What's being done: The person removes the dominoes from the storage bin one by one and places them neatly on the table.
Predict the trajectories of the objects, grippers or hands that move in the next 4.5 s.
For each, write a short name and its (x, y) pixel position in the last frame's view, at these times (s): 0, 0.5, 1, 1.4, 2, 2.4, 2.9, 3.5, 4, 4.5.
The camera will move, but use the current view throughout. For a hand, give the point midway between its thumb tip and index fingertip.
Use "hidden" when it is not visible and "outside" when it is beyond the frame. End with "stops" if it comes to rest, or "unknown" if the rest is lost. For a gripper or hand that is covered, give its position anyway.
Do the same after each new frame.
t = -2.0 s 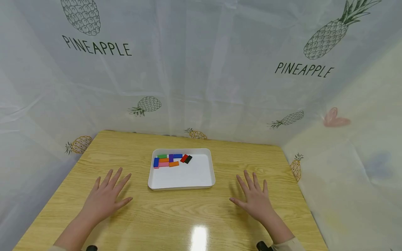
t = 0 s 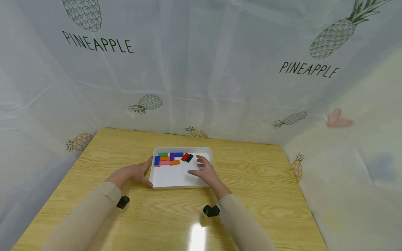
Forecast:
black domino: (190, 158) (190, 158) (190, 158) (189, 158) (189, 160) (188, 160) (194, 165) (208, 170) (220, 172) (224, 177)
right hand: (193, 164) (190, 162) (190, 162) (190, 162) (190, 162) (189, 163) (195, 167) (211, 173) (223, 175) (227, 179)

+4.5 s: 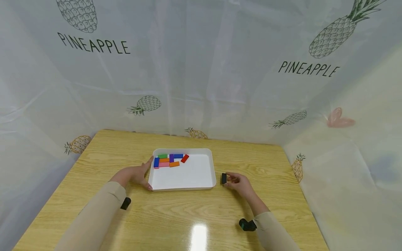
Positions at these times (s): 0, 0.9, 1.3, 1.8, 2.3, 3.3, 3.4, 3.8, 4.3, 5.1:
right hand: (227, 181) (228, 183) (228, 182) (227, 177) (208, 173) (186, 167) (186, 166) (187, 165) stops

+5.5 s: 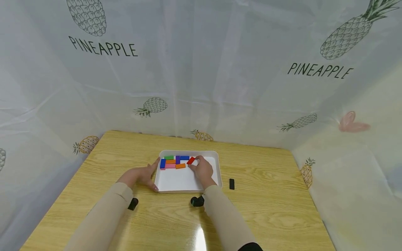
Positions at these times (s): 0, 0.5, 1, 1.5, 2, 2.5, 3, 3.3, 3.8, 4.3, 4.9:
red domino: (191, 161) (190, 161) (192, 168) (202, 175) (214, 177) (228, 181) (238, 183) stops
right hand: (192, 165) (191, 164) (194, 171) (204, 179) (216, 181) (231, 184) (241, 186) stops

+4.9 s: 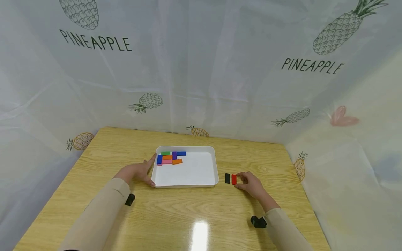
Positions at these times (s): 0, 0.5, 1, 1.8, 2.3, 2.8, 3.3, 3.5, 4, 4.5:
right hand: (237, 183) (238, 180) (222, 170) (187, 168) (178, 167) (176, 168) (175, 167) (175, 168) (175, 171) (176, 174)

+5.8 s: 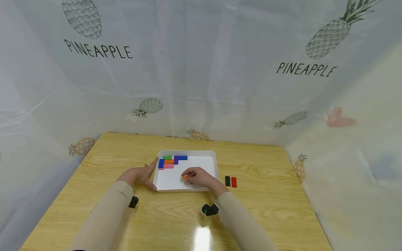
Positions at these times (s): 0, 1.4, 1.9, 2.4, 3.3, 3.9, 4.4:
orange domino: (185, 178) (222, 168) (234, 173) (240, 176) (241, 182) stops
right hand: (184, 181) (224, 167) (237, 172) (243, 177) (241, 183) stops

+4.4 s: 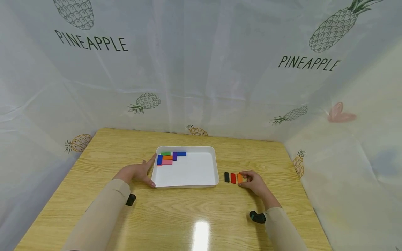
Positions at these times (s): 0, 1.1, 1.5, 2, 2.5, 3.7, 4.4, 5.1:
pink domino: (167, 162) (167, 162) (167, 162) (167, 162) (167, 162) (167, 167) (169, 173) (172, 178)
right hand: (241, 181) (217, 174) (198, 173) (182, 170) (169, 170) (162, 176) (165, 179) (168, 183)

